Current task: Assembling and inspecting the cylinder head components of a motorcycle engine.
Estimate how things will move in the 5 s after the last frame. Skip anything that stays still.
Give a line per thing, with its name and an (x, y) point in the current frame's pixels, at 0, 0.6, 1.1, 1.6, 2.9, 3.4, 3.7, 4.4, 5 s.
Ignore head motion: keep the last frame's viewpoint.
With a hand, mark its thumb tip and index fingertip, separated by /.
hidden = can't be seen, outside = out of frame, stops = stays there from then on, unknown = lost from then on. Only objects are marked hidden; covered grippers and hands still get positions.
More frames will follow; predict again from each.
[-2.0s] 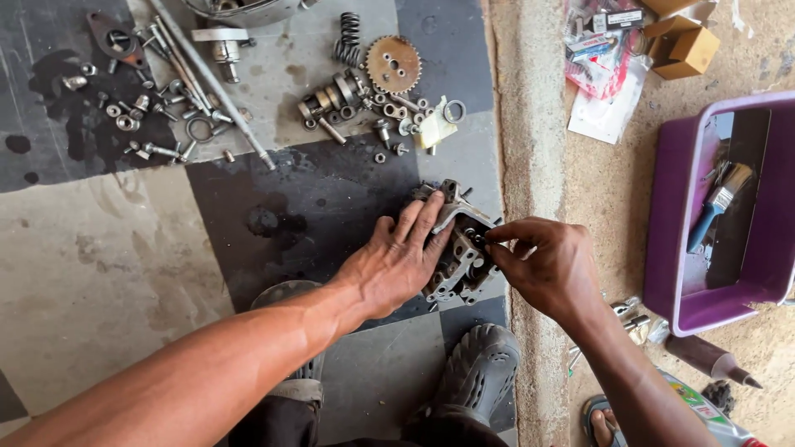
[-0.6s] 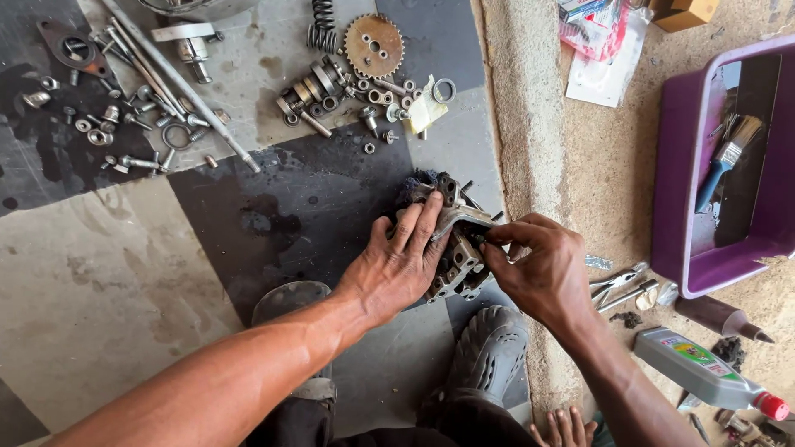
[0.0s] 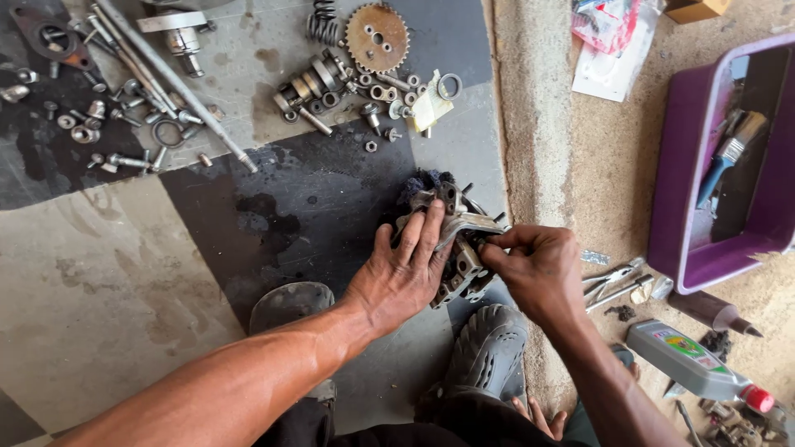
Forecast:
metal cylinder head: (456, 246) (452, 245) (450, 247) (450, 248) (439, 242) (431, 241) (437, 242) (449, 230) (451, 227)
left hand: (424, 257)/(443, 225) (424, 257)/(444, 225) (420, 258)/(438, 226) (391, 252)/(426, 243) (441, 257)/(414, 176) (437, 253)/(409, 179) (433, 213)/(425, 198) (434, 282)/(388, 186) (437, 264)/(399, 193)
right hand: (489, 248)/(491, 252) (487, 247)/(488, 252) (493, 267)/(497, 261) (474, 299)/(492, 220) (467, 261)/(457, 229) (450, 259)/(451, 225) (477, 295)/(505, 198) (457, 275)/(489, 210) (451, 271)/(487, 211)

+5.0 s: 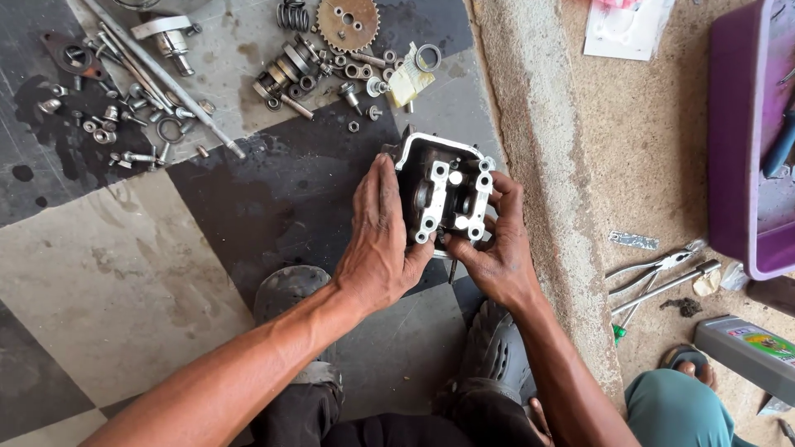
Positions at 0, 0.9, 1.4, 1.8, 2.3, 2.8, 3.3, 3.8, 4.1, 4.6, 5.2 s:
metal cylinder head: (443, 195) (444, 196) (410, 210) (296, 256) (318, 254) (381, 255) (350, 247) (354, 278) (385, 289) (406, 358) (399, 338)
dark cloth rag: hidden hidden hidden (416, 209) (508, 261) (497, 254) (498, 254) (562, 299) (571, 288) (546, 354) (518, 327)
left hand: (434, 234)/(384, 162) (431, 254)/(389, 159) (402, 216)/(406, 164) (208, 228)/(355, 204) (254, 193)/(406, 192) (299, 240)/(430, 230) (245, 259)/(398, 223) (277, 262)/(428, 224) (307, 287)/(455, 239) (304, 279)/(398, 271) (308, 260)/(381, 266)
right hand: (448, 241)/(483, 177) (441, 245)/(518, 163) (499, 302)/(498, 173) (397, 262)/(392, 203) (516, 287)/(520, 244) (472, 291)/(499, 200) (481, 285)/(512, 243) (579, 314)/(605, 298) (604, 315)/(635, 281) (516, 444)/(487, 252) (489, 389)/(472, 243)

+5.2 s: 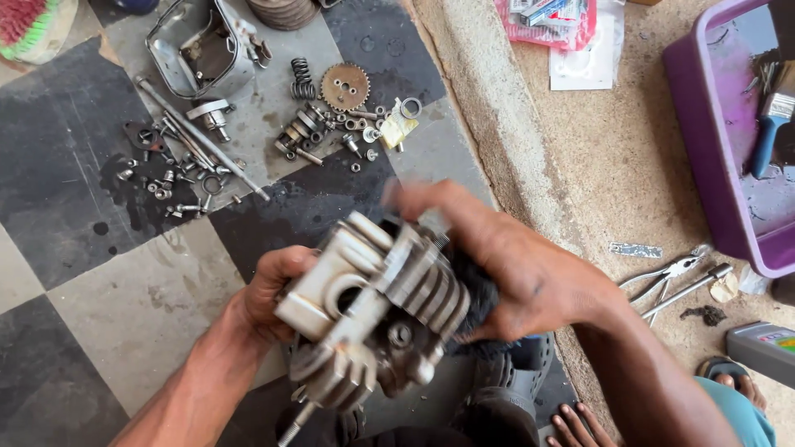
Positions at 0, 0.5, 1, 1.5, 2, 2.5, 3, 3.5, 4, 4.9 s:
metal cylinder head: (375, 310) (318, 266) (348, 268) (343, 244) (395, 187) (422, 230) (444, 276) (436, 284) (396, 333) (348, 228)
dark cloth rag: (478, 298) (541, 338) (445, 339) (436, 375) (471, 309) (516, 392) outside outside outside (472, 330)
left hand: (308, 260)/(373, 267) (303, 246)/(367, 243) (322, 219)/(400, 203) (303, 245)/(370, 229) (393, 208)/(386, 141) outside/(310, 180) outside/(295, 181) outside/(238, 222) outside/(287, 250) (151, 299)/(331, 281)
right hand: (443, 340)/(396, 213) (553, 394)/(522, 328) (423, 343)/(405, 287) (401, 384)/(416, 291) (568, 263)/(447, 174) (507, 390)/(501, 206) outside/(537, 236) outside/(530, 243) outside/(489, 279) (467, 311)/(493, 276)

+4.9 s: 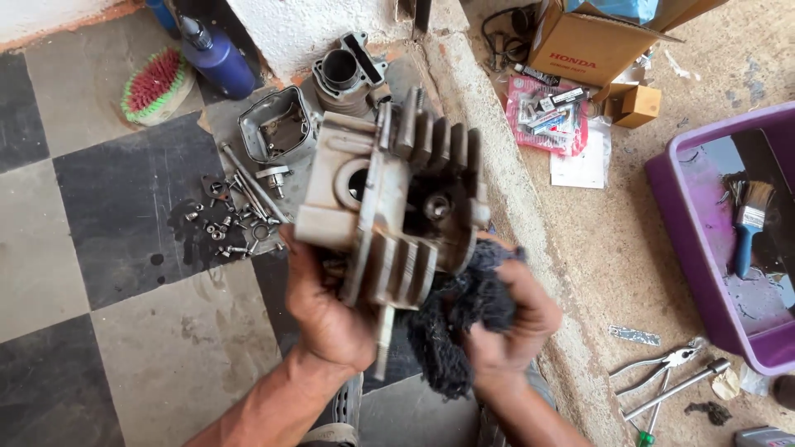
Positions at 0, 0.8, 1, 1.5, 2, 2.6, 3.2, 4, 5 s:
metal cylinder head: (391, 205) (381, 218) (402, 238) (441, 271) (443, 276) (432, 294) (422, 271) (431, 279) (419, 271)
dark cloth rag: (462, 317) (457, 267) (455, 309) hidden hidden hidden hidden hidden hidden
steel valve spring: (357, 178) (357, 178) (357, 178) (357, 178) (357, 178) (357, 178) (357, 178) (356, 179) (417, 285)
left hand: (273, 230)/(376, 236) (293, 240)/(395, 233) (306, 270)/(387, 289) (441, 309)/(400, 232) (448, 296)/(405, 243) (438, 304)/(394, 261) (433, 298)/(389, 242) (378, 185)/(354, 171) (416, 289)/(416, 276)
right hand: (458, 297)/(478, 278) (477, 300)/(477, 246) (469, 287)/(467, 267) (481, 259)/(450, 263) (469, 271)/(455, 276) (464, 289)/(455, 290) (438, 307)/(473, 289) (413, 320)/(470, 270) (420, 308)/(461, 250)

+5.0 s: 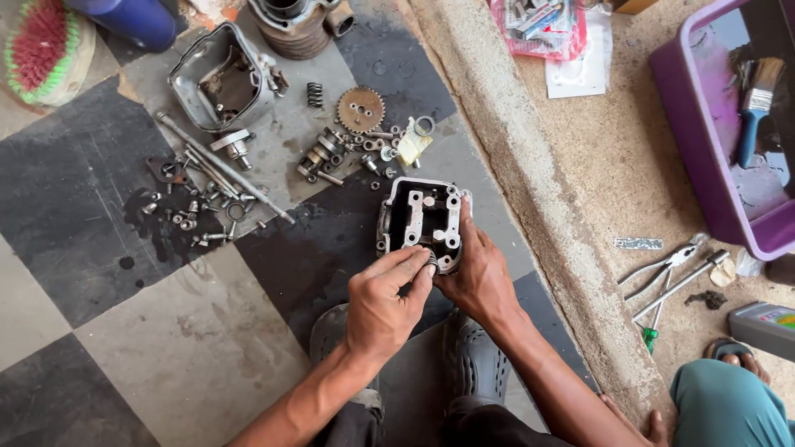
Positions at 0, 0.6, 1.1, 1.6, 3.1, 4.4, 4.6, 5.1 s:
metal cylinder head: (422, 225) (424, 227) (432, 230) (432, 229) (489, 236) (490, 228) (490, 224) (496, 219)
steel valve spring: (426, 257) (504, 244) stops
left hand: (428, 266)/(424, 248) (411, 264)/(400, 221) (416, 262)/(391, 201) (402, 255)/(393, 196) (462, 262)/(451, 197) (472, 252)/(455, 198) (472, 248)/(454, 193) (438, 237)/(430, 203)
right hand: (429, 267)/(470, 192) (420, 285)/(471, 193) (433, 268)/(472, 204) (416, 295)/(471, 228) (468, 274)/(551, 220) (480, 287)/(551, 211) (484, 298)/(549, 217) (544, 285)/(585, 235)

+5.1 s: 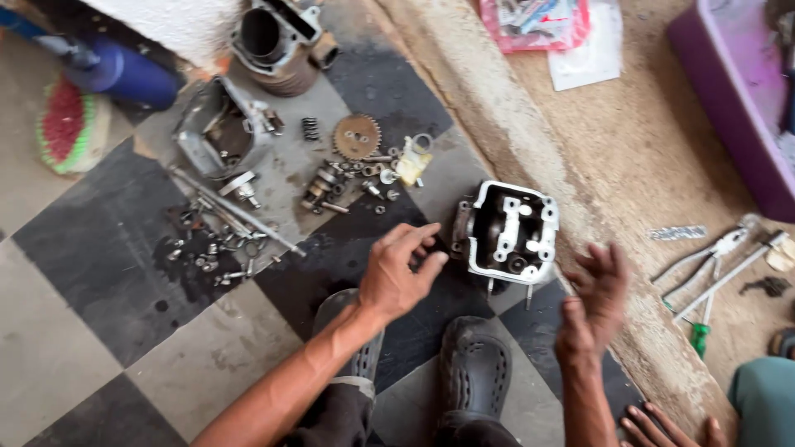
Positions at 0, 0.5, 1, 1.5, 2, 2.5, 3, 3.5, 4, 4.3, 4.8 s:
brown cam sprocket: (358, 137) (358, 137) (358, 137) (358, 137) (359, 130) (360, 113) (369, 89) (345, 94) stops
small round spring retainer: hidden hidden hidden hidden hidden hidden hidden hidden (322, 121) (297, 145) (354, 168)
left hand: (444, 256)/(434, 222) (343, 174)/(338, 150) (336, 185)/(329, 153) (343, 146)/(373, 142) (343, 151)/(379, 109) (357, 124)/(362, 135) (364, 96)/(371, 93) (349, 145)/(356, 144) (324, 128)/(320, 122) (295, 148)/(295, 129) (344, 182)/(353, 150)
right hand: (557, 298)/(604, 238) (473, 286)/(482, 273) (444, 282)/(451, 268) (438, 283)/(442, 271) (435, 285)/(438, 276) (436, 284)/(439, 276) (437, 284)/(439, 275) (434, 286)/(437, 279) (384, 131)/(375, 134) (376, 130)/(390, 129) (369, 173)/(368, 167)

